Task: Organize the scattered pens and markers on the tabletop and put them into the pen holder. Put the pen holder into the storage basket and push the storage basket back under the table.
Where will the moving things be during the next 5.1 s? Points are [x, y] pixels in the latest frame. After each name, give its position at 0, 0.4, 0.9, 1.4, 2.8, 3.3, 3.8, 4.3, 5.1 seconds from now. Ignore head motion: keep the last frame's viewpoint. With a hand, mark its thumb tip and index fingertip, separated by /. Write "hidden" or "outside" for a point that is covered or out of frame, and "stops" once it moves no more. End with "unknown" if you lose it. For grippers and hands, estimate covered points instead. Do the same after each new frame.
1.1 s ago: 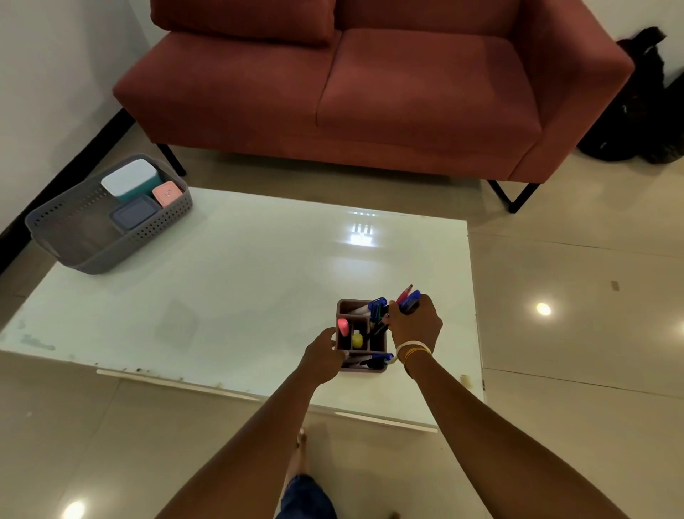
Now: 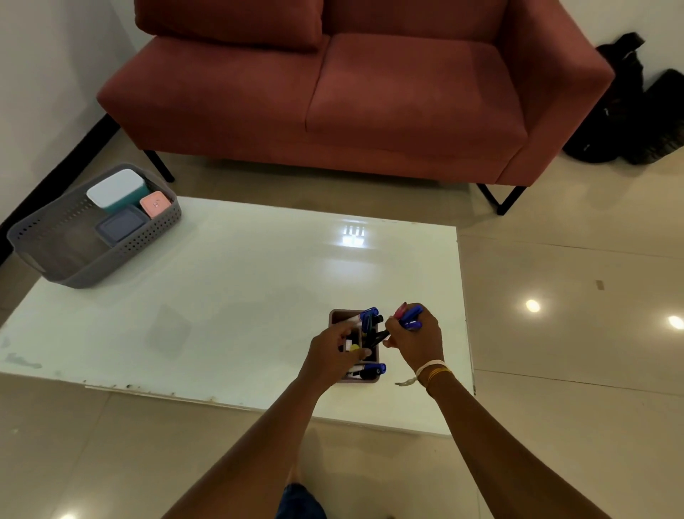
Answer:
brown compartment pen holder: [355, 345] [355, 345] [355, 345] [355, 345] [324, 321] [178, 255] [24, 195] outside [55, 237]
left hand: [368, 351]/[360, 323] [394, 343]/[385, 346] [374, 328]/[382, 342] [352, 335]/[357, 327] [306, 339]/[301, 316] [164, 289]/[159, 264] outside outside [18, 252]/[25, 256]
right hand: [391, 321]/[397, 320] [395, 311]/[398, 314] [395, 314]/[395, 310] [399, 323]/[401, 315] [345, 320]/[336, 321] [209, 246]/[210, 250] [30, 165]/[57, 183] [15, 177]/[23, 190] [84, 217]/[98, 223]

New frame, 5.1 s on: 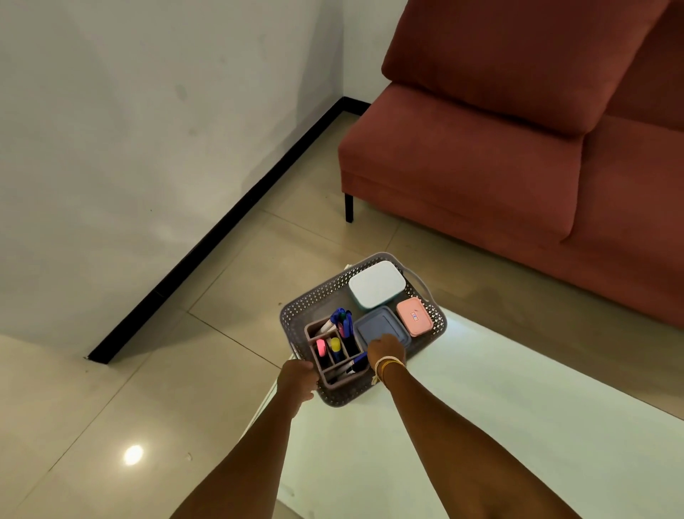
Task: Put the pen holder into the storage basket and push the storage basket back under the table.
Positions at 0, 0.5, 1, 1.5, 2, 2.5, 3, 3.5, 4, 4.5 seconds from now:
brown compartment pen holder: [337, 351] [337, 351] [362, 415] outside outside outside outside outside outside [367, 499]
gray perforated storage basket: [362, 327] [361, 329] [372, 361] [368, 488] outside outside outside outside [361, 488] [366, 467]
left hand: [317, 376]/[314, 374] [328, 382]/[311, 368] [336, 446]/[302, 429] outside outside outside outside outside outside outside/[353, 518]
right hand: [376, 344]/[378, 346] [374, 372]/[383, 369] [433, 434]/[429, 413] outside outside outside outside outside outside [400, 510]/[399, 498]

